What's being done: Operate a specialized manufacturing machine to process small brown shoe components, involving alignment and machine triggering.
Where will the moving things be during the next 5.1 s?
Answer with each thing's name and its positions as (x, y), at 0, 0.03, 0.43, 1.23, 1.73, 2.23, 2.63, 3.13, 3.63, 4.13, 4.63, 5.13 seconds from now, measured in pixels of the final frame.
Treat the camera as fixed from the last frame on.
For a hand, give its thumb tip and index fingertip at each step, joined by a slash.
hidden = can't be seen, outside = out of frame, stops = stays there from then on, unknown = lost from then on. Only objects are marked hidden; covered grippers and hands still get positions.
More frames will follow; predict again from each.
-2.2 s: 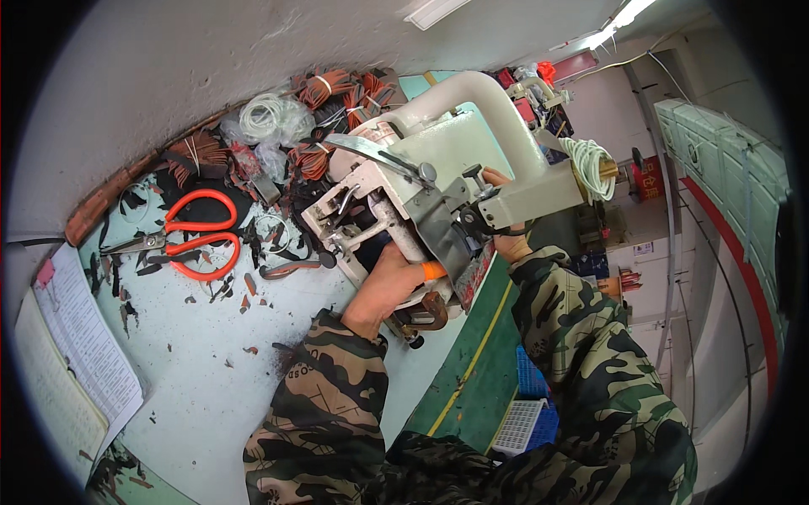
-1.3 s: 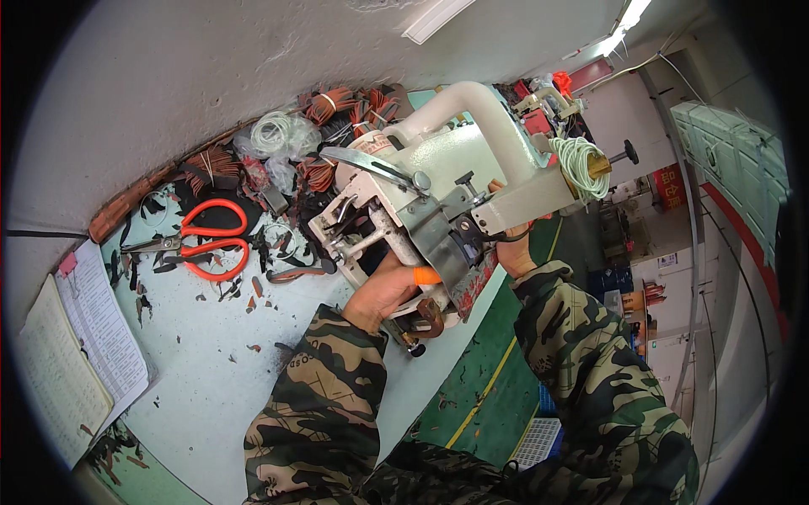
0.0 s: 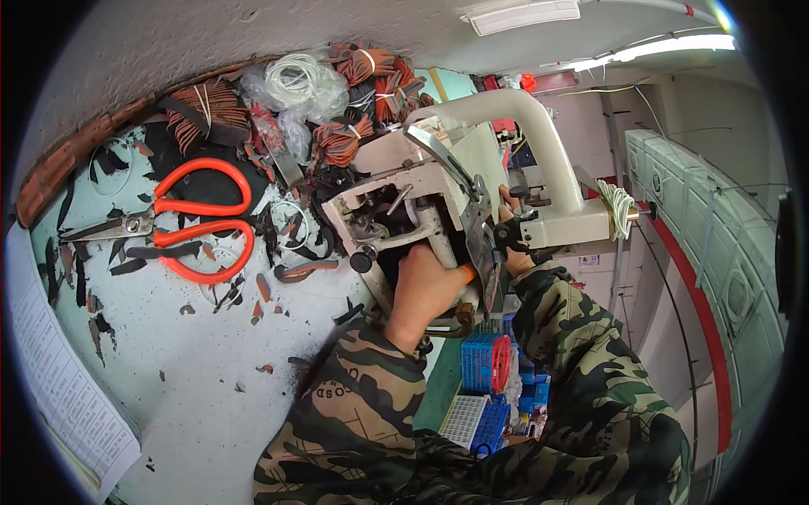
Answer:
flat metal machine lever: (439, 154) (439, 154) (439, 154) (439, 154) (439, 154) (439, 154) (439, 154) (439, 154) (439, 154) (439, 154) (431, 215) hidden
left hand: (469, 268)/(451, 257) (469, 268)/(451, 259) (466, 265)/(454, 263) (427, 271)/(423, 272) (374, 364)/(349, 356) (367, 356)/(354, 357) (365, 363)/(354, 364) (313, 322)/(292, 314) (284, 250)/(279, 247) (299, 258)/(280, 245) (402, 282)/(402, 239) (434, 194)/(425, 175)
right hand: (499, 217)/(495, 199) (500, 216)/(495, 198) (499, 205)/(495, 187) (484, 211)/(482, 194) (464, 291)/(464, 287) (404, 248)/(403, 240) (434, 296)/(427, 304) (406, 295)/(399, 294) (404, 296)/(407, 291) (399, 291)/(391, 284) (419, 296)/(413, 291) (459, 306)/(454, 277)

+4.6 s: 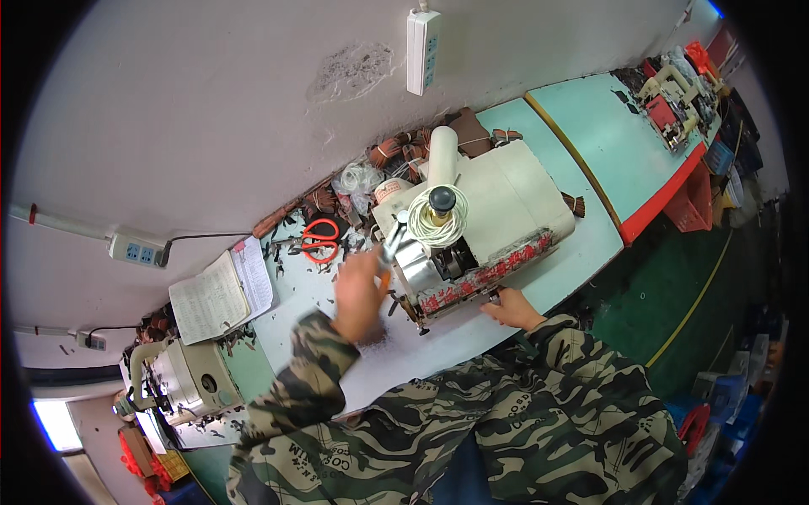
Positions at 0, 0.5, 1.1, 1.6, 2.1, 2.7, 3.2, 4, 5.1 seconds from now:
large bundle of brown leather pieces: (547, 181) (547, 181) (547, 181) (547, 181) (547, 181) (525, 200) (569, 209) (376, 380) (334, 310)
white rubber band: hidden hidden hidden hidden (547, 185) (552, 204) (557, 226) (388, 373) (295, 301)
flat metal machine lever: (394, 239) hidden hidden hidden hidden hidden hidden (415, 241) (415, 241)
left hand: (384, 276)/(377, 252) (410, 225)/(403, 214) (407, 215)/(392, 209) (402, 220)/(400, 207) (355, 343)/(356, 345) (486, 324)/(475, 314) (555, 246)/(555, 224) (383, 385)/(378, 393) (364, 343)/(349, 327)
right hand: (483, 308)/(491, 305) (448, 309)/(430, 282) (440, 299)/(421, 270) (421, 299)/(409, 271) (571, 216)/(572, 209) (529, 205)/(525, 184) (566, 237)/(556, 214) (392, 393)/(372, 367) (381, 340)/(375, 313)

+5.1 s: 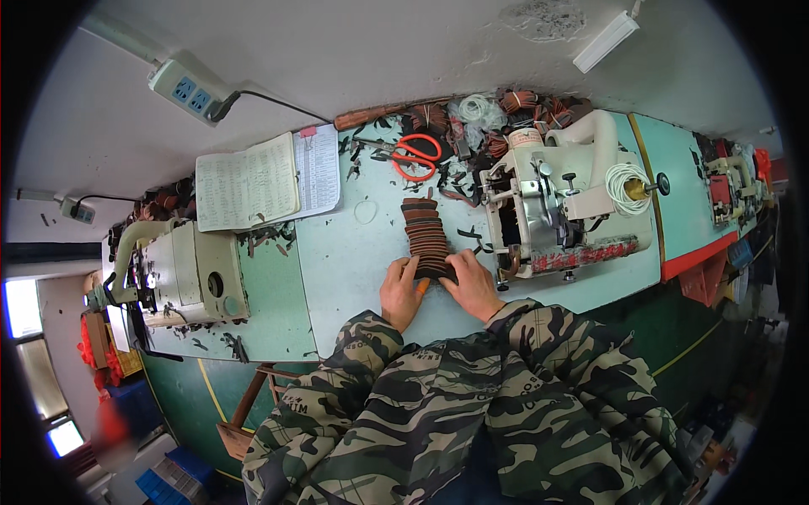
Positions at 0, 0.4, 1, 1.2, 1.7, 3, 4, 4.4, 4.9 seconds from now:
large bundle of brown leather pieces: (426, 236) (425, 227) (421, 218) stops
left hand: (425, 282)/(418, 259) (418, 269)/(412, 250) (414, 272)/(410, 258) (411, 269)/(406, 267) (415, 266)/(416, 265) stops
right hand: (443, 284)/(449, 253) (440, 270)/(441, 253) (430, 274)/(430, 261) (432, 264)/(433, 252) (428, 276)/(429, 263) (435, 275)/(433, 266) (436, 278)/(429, 271) (434, 279)/(428, 272) (445, 266)/(442, 257)

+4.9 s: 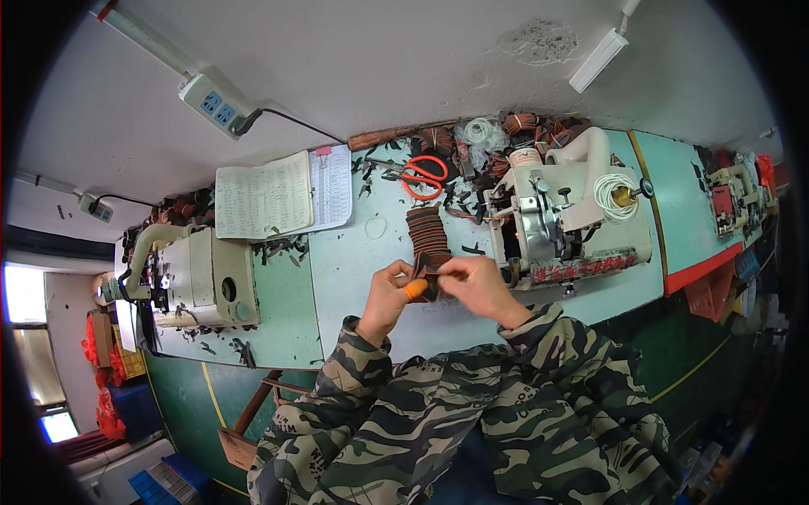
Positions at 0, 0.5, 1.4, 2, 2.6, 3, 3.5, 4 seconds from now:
small stack of brown leather pieces: (423, 278) (427, 277) (395, 294) (392, 284) (399, 288) (401, 279) (406, 294) (423, 292)
left hand: (421, 278)/(413, 278) (439, 294)/(424, 293) (407, 286)/(413, 290) (406, 273)/(413, 274) (414, 286)/(415, 286) (414, 279)/(416, 282) (401, 274)/(415, 285) (429, 267)/(442, 274)
right hand: (446, 277)/(444, 269) (431, 289)/(432, 283) (433, 285)/(439, 281) (446, 271)/(444, 266) (445, 273)/(449, 266) (431, 289)/(436, 284) (428, 286)/(423, 280) (441, 278)/(439, 270)

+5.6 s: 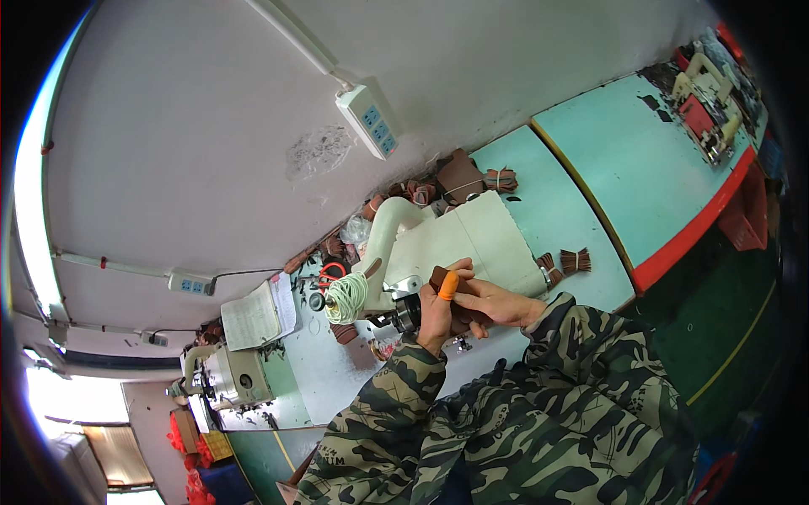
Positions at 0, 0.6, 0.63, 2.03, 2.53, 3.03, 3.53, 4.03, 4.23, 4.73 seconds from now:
small stack of brown leather pieces: (441, 280) (453, 275) (453, 276) (465, 269) (468, 269) (509, 233) (479, 261) (491, 260) (438, 309) (372, 349)
left hand: (453, 274)/(467, 275) (458, 292)/(429, 252) (458, 293)/(431, 252) (461, 284)/(455, 267) (465, 283)/(445, 249) (456, 260)/(459, 237) (452, 277)/(445, 256) (491, 272)/(459, 235) (450, 298)/(454, 286) (381, 357)/(376, 346)
right hand: (454, 296)/(444, 292) (477, 282)/(471, 261) (475, 282)/(471, 261) (478, 283)/(480, 259) (483, 285)/(481, 253) (507, 247)/(510, 235) (484, 275)/(485, 256) (498, 279)/(501, 254) (450, 330)/(453, 308) (404, 387)/(404, 375)

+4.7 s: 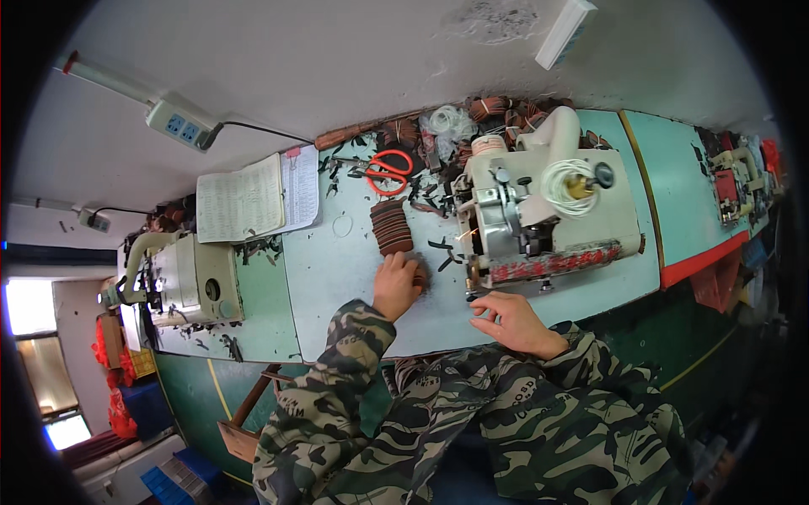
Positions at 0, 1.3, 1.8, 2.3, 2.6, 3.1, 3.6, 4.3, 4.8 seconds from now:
small stack of brown leather pieces: (415, 271) hidden hidden (417, 268) (417, 268) (417, 268) (413, 268) (407, 267) (511, 295)
left hand: (416, 285)/(414, 270) (502, 176)/(490, 153) (495, 181)/(492, 172) (426, 204)/(434, 215) (417, 205)/(424, 216) (425, 208)/(434, 214) (426, 208)/(433, 209) (402, 281)/(397, 263) (492, 316)/(499, 286)
right hand: (476, 325)/(475, 310) (501, 276)/(496, 245) (505, 278)/(502, 249) (524, 296)/(525, 295) (518, 294)/(523, 289) (518, 292)/(520, 290) (519, 293)/(522, 289) (522, 292)/(525, 294) (503, 310)/(500, 282)

